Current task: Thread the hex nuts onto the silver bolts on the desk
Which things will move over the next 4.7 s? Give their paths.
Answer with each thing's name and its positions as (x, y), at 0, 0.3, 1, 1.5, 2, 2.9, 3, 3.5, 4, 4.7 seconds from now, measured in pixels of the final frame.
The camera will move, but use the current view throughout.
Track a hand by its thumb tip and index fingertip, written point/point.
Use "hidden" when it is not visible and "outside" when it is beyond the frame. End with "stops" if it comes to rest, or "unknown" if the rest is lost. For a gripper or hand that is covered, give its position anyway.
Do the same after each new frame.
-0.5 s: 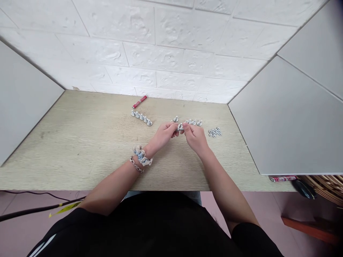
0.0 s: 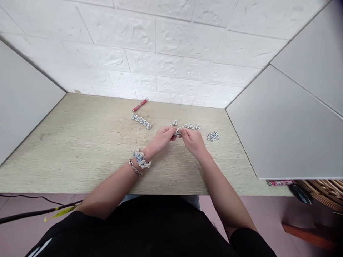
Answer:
silver bolt: (178, 132) (177, 132) (177, 133) (177, 133) (177, 133) (175, 131) (174, 130) (176, 131) (176, 131) (167, 123)
left hand: (177, 129)/(174, 139) (176, 129)/(173, 137) (176, 130)/(174, 138) (176, 129)/(174, 137) (175, 128)/(173, 137) (175, 127)/(174, 134) (174, 127)/(175, 133) (179, 135)/(180, 133) (179, 136)/(183, 131) (171, 124)/(170, 122)
right hand: (179, 130)/(179, 137) (176, 135)/(174, 133) (176, 135)/(173, 133) (177, 135)/(173, 132) (176, 136)/(172, 133) (175, 134)/(173, 133) (176, 133)/(173, 133) (179, 132)/(183, 140) (179, 132)/(184, 139) (178, 132)/(177, 130)

